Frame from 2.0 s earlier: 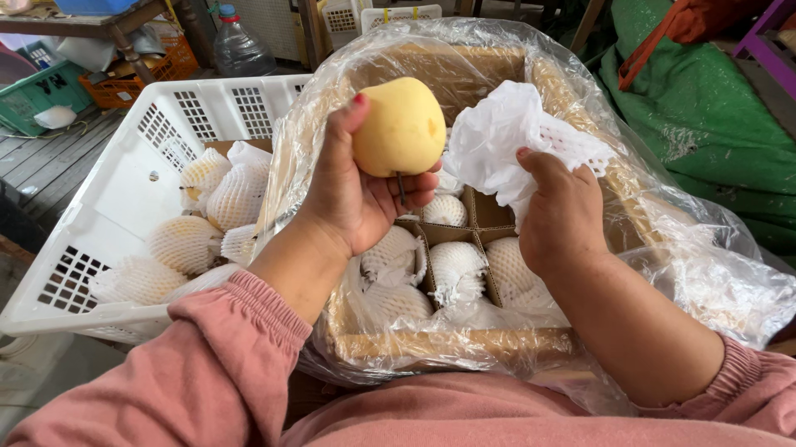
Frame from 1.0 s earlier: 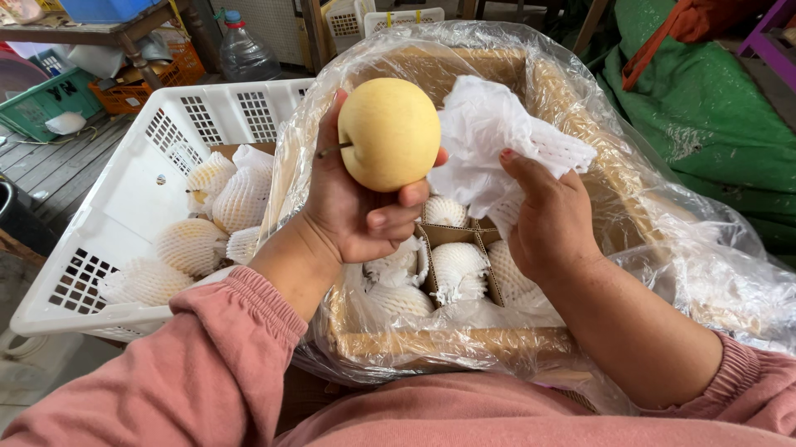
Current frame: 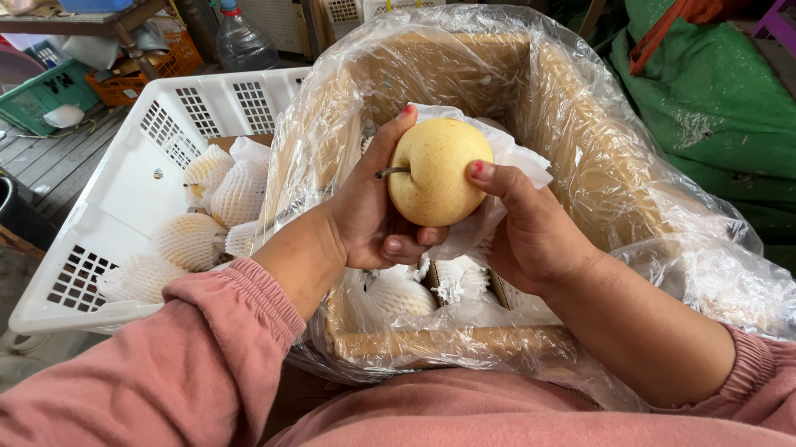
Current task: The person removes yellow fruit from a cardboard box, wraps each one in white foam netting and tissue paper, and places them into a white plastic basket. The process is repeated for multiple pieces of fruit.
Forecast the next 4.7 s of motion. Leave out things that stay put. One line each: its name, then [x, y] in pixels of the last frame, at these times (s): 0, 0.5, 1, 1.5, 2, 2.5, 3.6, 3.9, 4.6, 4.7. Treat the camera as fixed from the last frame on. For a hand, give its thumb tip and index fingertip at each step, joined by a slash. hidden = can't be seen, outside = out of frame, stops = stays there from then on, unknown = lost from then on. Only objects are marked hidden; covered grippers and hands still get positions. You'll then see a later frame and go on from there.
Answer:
yellow pear: [440, 171] [454, 161] [457, 176] [501, 131] [452, 178] [297, 116] [39, 118] hidden hidden hidden
white foam net with tissue paper: [498, 180] [513, 151] [483, 181] [373, 139] [336, 175] [286, 105] [34, 114] hidden hidden hidden
left hand: [403, 101]/[467, 181] [433, 119]/[457, 175] [416, 128]/[418, 171] [405, 185]/[440, 194] [359, 114]/[364, 116] [265, 195]/[260, 162] outside/[21, 110] outside [364, 118]/[380, 115] [415, 137]/[424, 138]
right hand: [478, 163]/[427, 175] [531, 135]/[482, 127] [480, 156]/[454, 166] [609, 80]/[442, 91] [491, 168]/[419, 145] [306, 107]/[297, 33] [13, 231]/[54, 183] [12, 222]/[51, 196] [370, 204]/[369, 206] [419, 215]/[419, 212]

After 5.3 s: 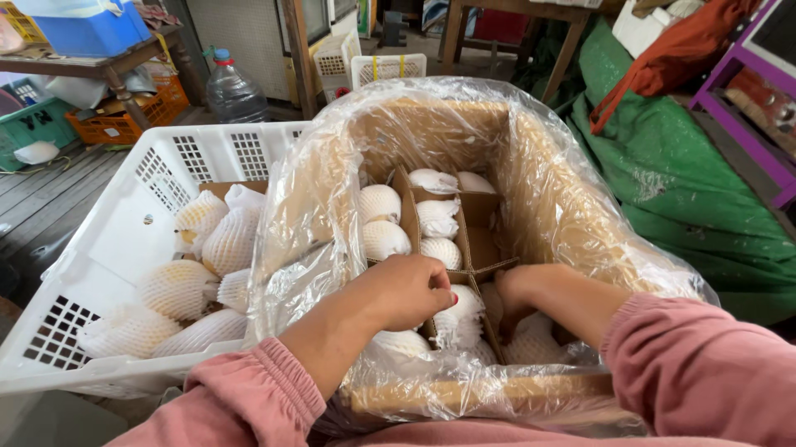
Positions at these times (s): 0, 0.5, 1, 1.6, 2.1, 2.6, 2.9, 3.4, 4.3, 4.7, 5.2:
yellow pear: [500, 304] [504, 306] [496, 217] [499, 225] [469, 224] [459, 227] [502, 194] [487, 215] [459, 226] [453, 235] [465, 233]
white foam net with tissue paper: [500, 304] [504, 306] [494, 221] [499, 225] [469, 230] [450, 228] [470, 222] [504, 209] [480, 262] [479, 268] [491, 247]
left hand: [454, 300]/[442, 299] [459, 305]/[447, 304] [476, 209]/[445, 192] [518, 279]/[475, 180] [447, 206]/[445, 187] [399, 204]/[410, 204] [404, 233]/[415, 239] [483, 240]/[504, 229] [481, 239]/[435, 186] [484, 272]/[438, 184] [485, 271]/[456, 185]
right hand: [515, 344]/[513, 316] [513, 345]/[501, 288] [500, 207]/[484, 191] [536, 170]/[509, 188] [458, 243]/[473, 195] [457, 244]/[466, 206] [526, 176]/[455, 195] [522, 181]/[457, 196] [535, 177]/[434, 218] [491, 188]/[429, 221] [484, 201]/[438, 213]

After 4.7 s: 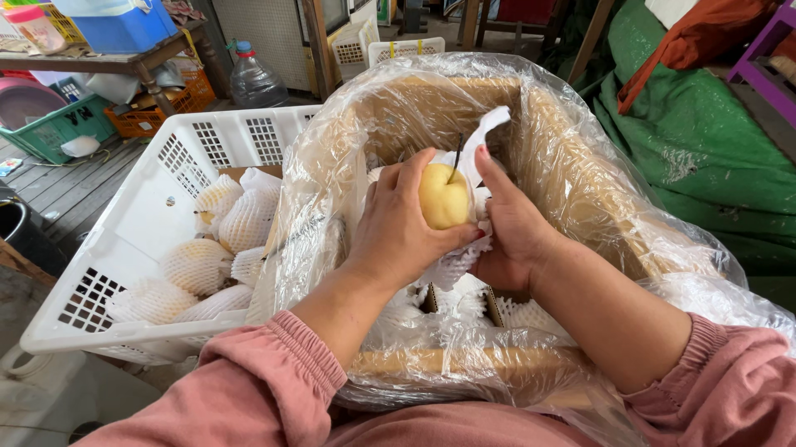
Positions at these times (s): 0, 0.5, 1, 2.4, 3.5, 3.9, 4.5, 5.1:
yellow pear: [439, 196] [450, 193] [414, 171] [370, 155] [435, 187] [438, 187] [390, 167] [466, 142]
white foam net with tissue paper: [466, 230] [481, 208] [468, 200] [491, 181] [500, 163] [501, 165] [526, 162] [519, 162]
left hand: [476, 236]/[427, 147] [477, 235]/[443, 146] [426, 155]/[391, 132] [306, 128]/[386, 140] [448, 186]/[396, 165] [447, 193]/[416, 150] [343, 141]/[384, 140] [477, 174]/[476, 92]
right hand: [480, 148]/[420, 186] [476, 164]/[429, 178] [496, 168]/[445, 175] [504, 169]/[482, 171] [492, 168]/[453, 173] [512, 169]/[469, 170] [545, 160]/[535, 156] [493, 172]/[472, 163]

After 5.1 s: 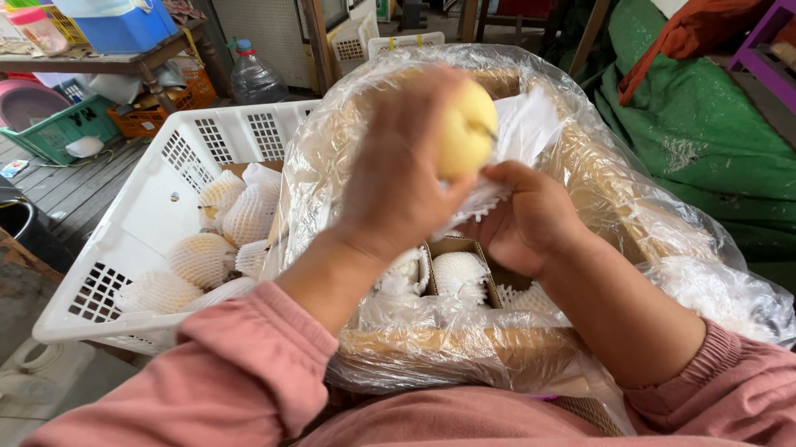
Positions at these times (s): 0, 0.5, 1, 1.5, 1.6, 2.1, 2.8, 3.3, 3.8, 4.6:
yellow pear: [455, 128] [485, 157] [500, 177] [492, 174] [496, 173] [351, 126] [234, 184] [179, 212] stops
white foam net with tissue paper: [512, 149] [448, 190] [418, 199] [498, 158] [503, 150] [348, 114] [233, 180] [179, 212] stops
yellow pear: [460, 276] [460, 276] [460, 276] [460, 276] [460, 276] [460, 276] [460, 276] [446, 280] [438, 273] [481, 155]
white foam net with tissue paper: [460, 278] [460, 278] [460, 278] [460, 278] [460, 278] [460, 278] [460, 278] [446, 280] [438, 273] [489, 150]
left hand: [472, 164]/[467, 79] [397, 112]/[403, 44] [433, 136]/[447, 140] [491, 200]/[486, 183] [473, 188]/[461, 163] [331, 100]/[354, 96] [259, 101]/[256, 83] [430, 246]/[436, 242] [428, 210]/[419, 198] [519, 181]/[455, 140]
right hand: [489, 161]/[468, 153] [527, 128]/[466, 143] [570, 149]/[460, 148] [481, 190]/[480, 160] [496, 180]/[499, 163] [368, 225]/[382, 105] [443, 220]/[439, 218] [448, 298]/[445, 281] [430, 301]/[426, 269] [530, 140]/[484, 142]

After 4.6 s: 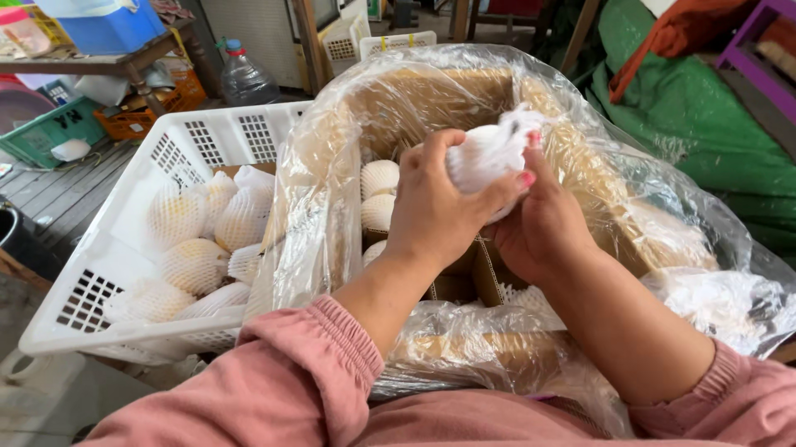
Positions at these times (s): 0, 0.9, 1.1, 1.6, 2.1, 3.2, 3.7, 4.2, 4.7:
yellow pear: [483, 161] [475, 183] [489, 192] [463, 172] [463, 190] [485, 180] [469, 176] [506, 174] [416, 148]
white foam net with tissue paper: [490, 156] [459, 183] [467, 192] [483, 196] [470, 215] [500, 197] [532, 171] [558, 235] [482, 185]
left hand: [520, 188]/[455, 146] [407, 152]/[423, 151] [411, 182]/[427, 189] [481, 197]/[448, 147] [465, 164]/[451, 149] [508, 151]/[505, 192] [578, 183]/[564, 173] [525, 198]/[500, 129] [451, 163]/[395, 115]
right hand: [530, 147]/[485, 149] [468, 184]/[463, 161] [543, 145]/[453, 166] [523, 129]/[462, 157] [501, 141]/[433, 182] [524, 136]/[473, 159] [522, 144]/[471, 160] [533, 153]/[476, 169] [547, 130]/[469, 154]

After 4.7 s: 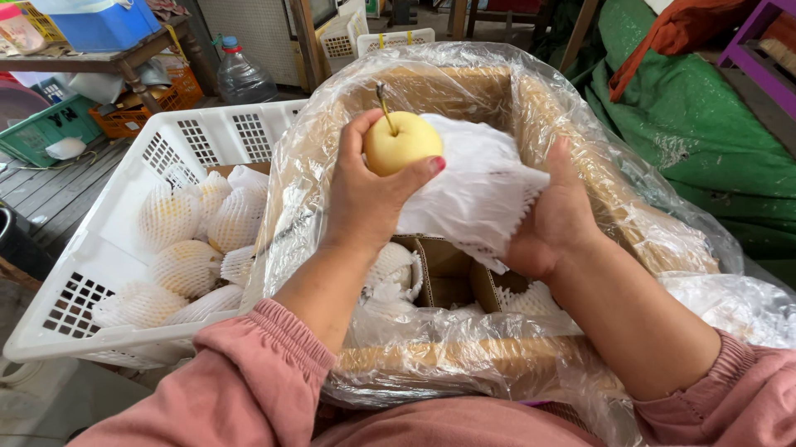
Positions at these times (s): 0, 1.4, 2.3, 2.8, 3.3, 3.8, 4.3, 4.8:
yellow pear: [403, 148] [345, 150] [476, 179] [457, 177] [472, 179] [541, 167] [515, 187] [486, 193]
white foam net with tissue paper: [473, 186] [497, 165] [483, 235] [486, 230] [480, 228] [474, 212] [451, 214] [481, 173]
left hand: [441, 162]/[383, 113] [304, 114]/[399, 143] [496, 244]/[442, 130] [473, 213]/[431, 137] [470, 211]/[439, 131] [460, 208]/[485, 203] [420, 165]/[437, 163] [528, 247]/[539, 219]
right hand: [540, 127]/[461, 153] [505, 166]/[505, 156] [527, 141]/[450, 166] [516, 142]/[450, 168] [486, 166]/[458, 174] [624, 150]/[488, 155] [568, 169]/[472, 167] [475, 188]/[458, 159]

